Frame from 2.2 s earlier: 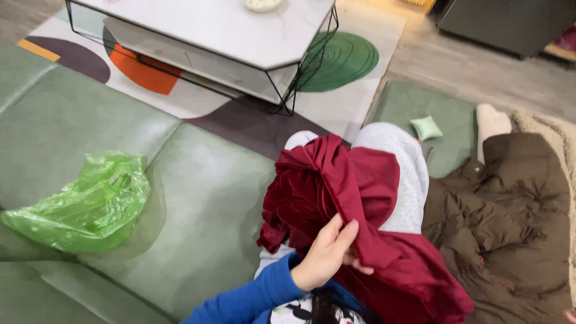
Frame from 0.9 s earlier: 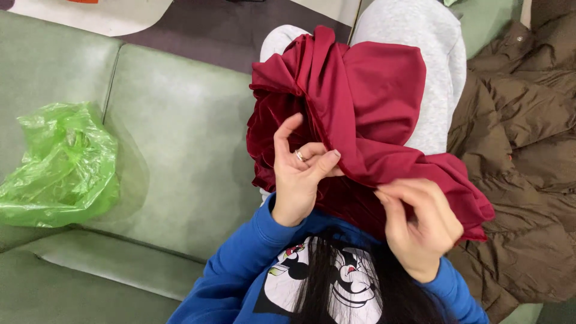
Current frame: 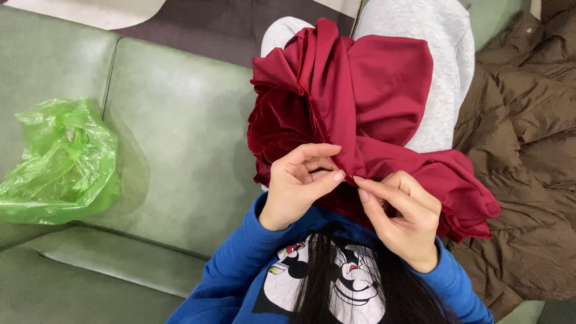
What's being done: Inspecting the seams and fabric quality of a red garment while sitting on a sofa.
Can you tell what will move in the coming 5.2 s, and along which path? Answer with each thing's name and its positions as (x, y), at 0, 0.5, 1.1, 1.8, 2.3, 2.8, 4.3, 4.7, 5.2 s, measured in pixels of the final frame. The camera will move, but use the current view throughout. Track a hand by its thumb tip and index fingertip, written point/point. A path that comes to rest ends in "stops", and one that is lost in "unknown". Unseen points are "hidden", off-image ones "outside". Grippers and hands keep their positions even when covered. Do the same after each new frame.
left hand: (341, 177)/(338, 150) (342, 180)/(337, 151) (340, 179)/(334, 156) (339, 180)/(332, 153) (343, 181)/(336, 149) (336, 171)/(330, 149) (340, 176)/(331, 154) (343, 177)/(334, 148) (333, 170)/(324, 147)
right hand: (361, 189)/(359, 177) (363, 183)/(360, 179) (360, 187)/(357, 181) (353, 186)/(356, 182) (356, 181)/(359, 180) (359, 181)/(358, 178) (355, 180)/(355, 178) (357, 178)/(358, 178) (360, 181)/(357, 179)

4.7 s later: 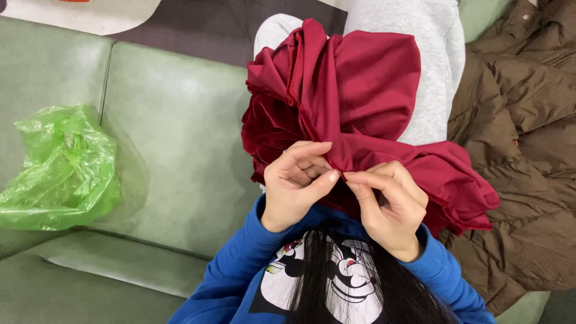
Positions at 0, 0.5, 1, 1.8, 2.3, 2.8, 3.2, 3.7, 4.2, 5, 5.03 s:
red garment: (347, 128) (346, 129) (346, 129) (346, 129) (346, 129) (347, 129) (347, 132) (346, 136) (344, 138) (340, 145) (340, 145)
left hand: (337, 174)/(327, 145) (327, 167)/(318, 144) (330, 169)/(320, 147) (330, 168)/(323, 144) (329, 167)/(319, 144) (329, 171)/(320, 146) (338, 172)/(332, 148) (339, 167)/(330, 144) (343, 164)/(342, 139) (369, 201)/(367, 175) (368, 198)/(366, 175)
right hand: (350, 174)/(351, 174) (353, 177)/(350, 176) (349, 179)/(345, 177) (352, 175)/(349, 172) (348, 175)/(345, 172) (350, 170)/(346, 172) (349, 171)/(363, 183) (349, 164)/(351, 170) (364, 160)/(367, 151) (429, 136)/(430, 143) (435, 132)/(435, 140)

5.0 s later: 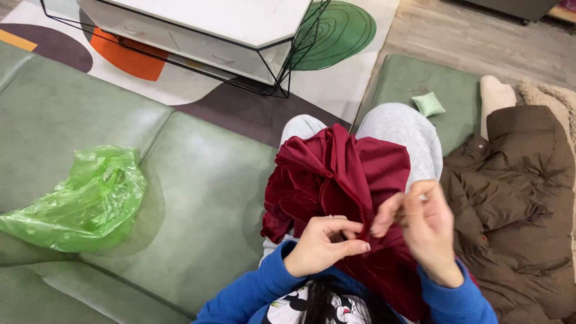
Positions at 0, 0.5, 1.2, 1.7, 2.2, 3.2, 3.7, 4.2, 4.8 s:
red garment: (347, 203) (359, 207) (351, 197) (356, 195) stops
left hand: (366, 248)/(365, 232) (358, 228)/(347, 233) (356, 219)/(362, 211) (362, 205)/(369, 199) (349, 219)/(343, 215) (351, 233)/(347, 210) (348, 233)/(344, 207) (350, 234)/(344, 211) (351, 235)/(349, 209)
right hand: (414, 194)/(415, 202) outside/(564, 173) (432, 259)/(437, 268) (430, 268)/(430, 275) (397, 240)/(396, 243) (367, 242)/(366, 234) (368, 242)/(367, 235) (363, 241)/(363, 232) (367, 238)/(363, 231)

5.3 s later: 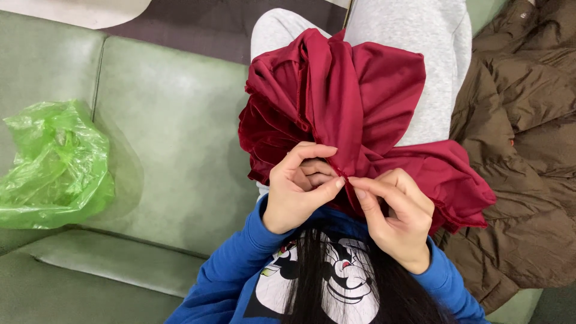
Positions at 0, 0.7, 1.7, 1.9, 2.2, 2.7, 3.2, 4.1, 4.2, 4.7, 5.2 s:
left hand: (343, 182)/(333, 153) (342, 181)/(333, 151) (337, 176)/(332, 152) (337, 177)/(332, 155) (340, 179)/(334, 153) (337, 176)/(328, 150) stops

